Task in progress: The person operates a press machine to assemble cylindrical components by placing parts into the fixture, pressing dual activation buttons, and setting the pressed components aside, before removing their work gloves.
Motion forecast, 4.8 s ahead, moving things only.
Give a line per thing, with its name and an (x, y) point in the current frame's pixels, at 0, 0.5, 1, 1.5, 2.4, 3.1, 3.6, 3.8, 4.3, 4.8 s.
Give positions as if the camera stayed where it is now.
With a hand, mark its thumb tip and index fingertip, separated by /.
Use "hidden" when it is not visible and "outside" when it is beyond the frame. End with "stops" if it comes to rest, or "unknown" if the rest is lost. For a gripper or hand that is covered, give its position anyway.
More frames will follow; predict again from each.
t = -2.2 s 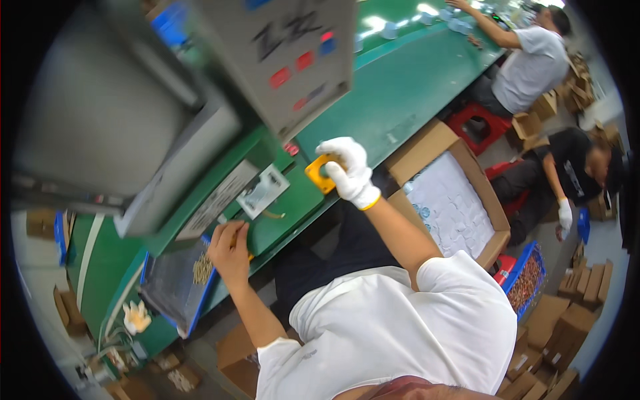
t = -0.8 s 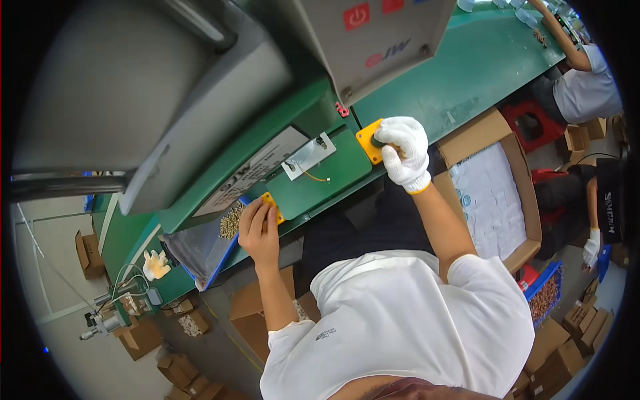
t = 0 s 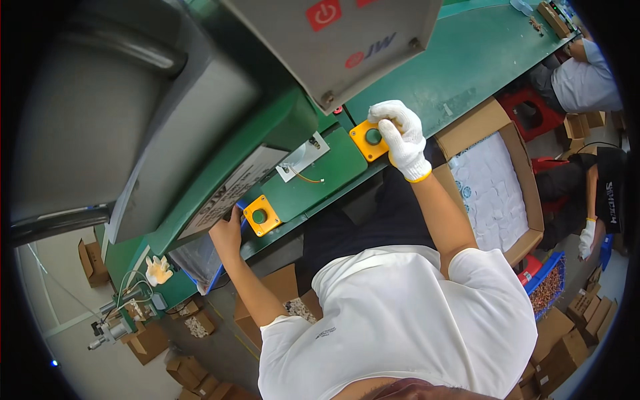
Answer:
white work glove with yellow cuff: (402, 137) (403, 138) (404, 136) (403, 137) (395, 41) (408, 226) (368, 277) (377, 258) (384, 89) (384, 89)
left hand: (233, 207)/(227, 202) (229, 205)/(226, 204) (237, 175)/(228, 172) (238, 158)/(218, 148) (219, 250)/(211, 245) (312, 274)/(297, 247) (278, 273)/(304, 261) (360, 280)/(378, 266) (427, 161)/(430, 145) (434, 149)/(430, 129)
right hand: (379, 123)/(374, 115) (380, 121)/(373, 112) (380, 119)/(374, 111) (375, 123)/(371, 111) (371, 25)/(372, 16) (434, 208)/(385, 202) (409, 284)/(401, 260) (387, 291)/(406, 224) (418, 138)/(420, 127) (405, 159)/(405, 161)

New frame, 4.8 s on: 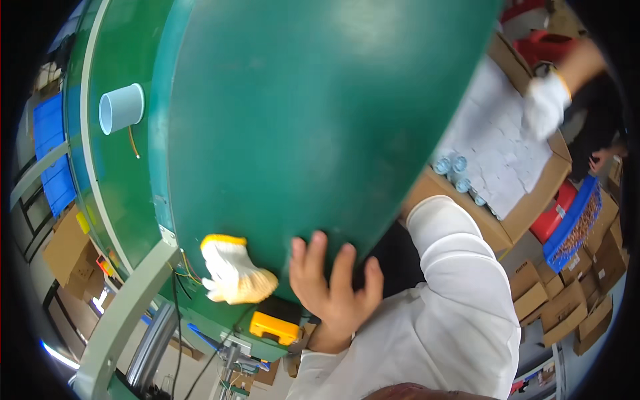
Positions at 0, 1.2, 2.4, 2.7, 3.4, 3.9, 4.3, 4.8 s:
crumpled white paper: hidden hidden hidden hidden (419, 292) (425, 316) (418, 360) (395, 341)
left hand: (366, 259)/(344, 245) (390, 268)/(372, 261) (386, 274)/(368, 271) (383, 256)/(359, 250) (413, 287)/(422, 270) (413, 307)/(419, 305) (419, 351)/(440, 339) (376, 350)/(380, 335)
right hand: (366, 140)/(369, 141) (358, 140)/(362, 144) (336, 138)/(342, 143) (331, 135)/(338, 140) (413, 322)/(413, 316) (419, 333)/(423, 334) (414, 369)/(416, 380) (456, 189)/(454, 181)

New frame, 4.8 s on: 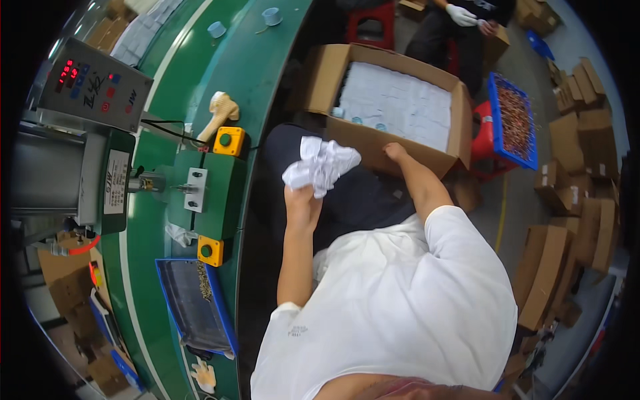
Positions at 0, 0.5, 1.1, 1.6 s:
crumpled white paper: (320, 165) (324, 170) (263, 191) hidden
left hand: (312, 186)/(306, 167) (324, 169)/(329, 161) (270, 208)/(265, 202) (282, 197)/(286, 204)
right hand: (379, 153)/(377, 152) (329, 174)/(319, 153) (337, 155)/(334, 150) (367, 133)/(371, 135)

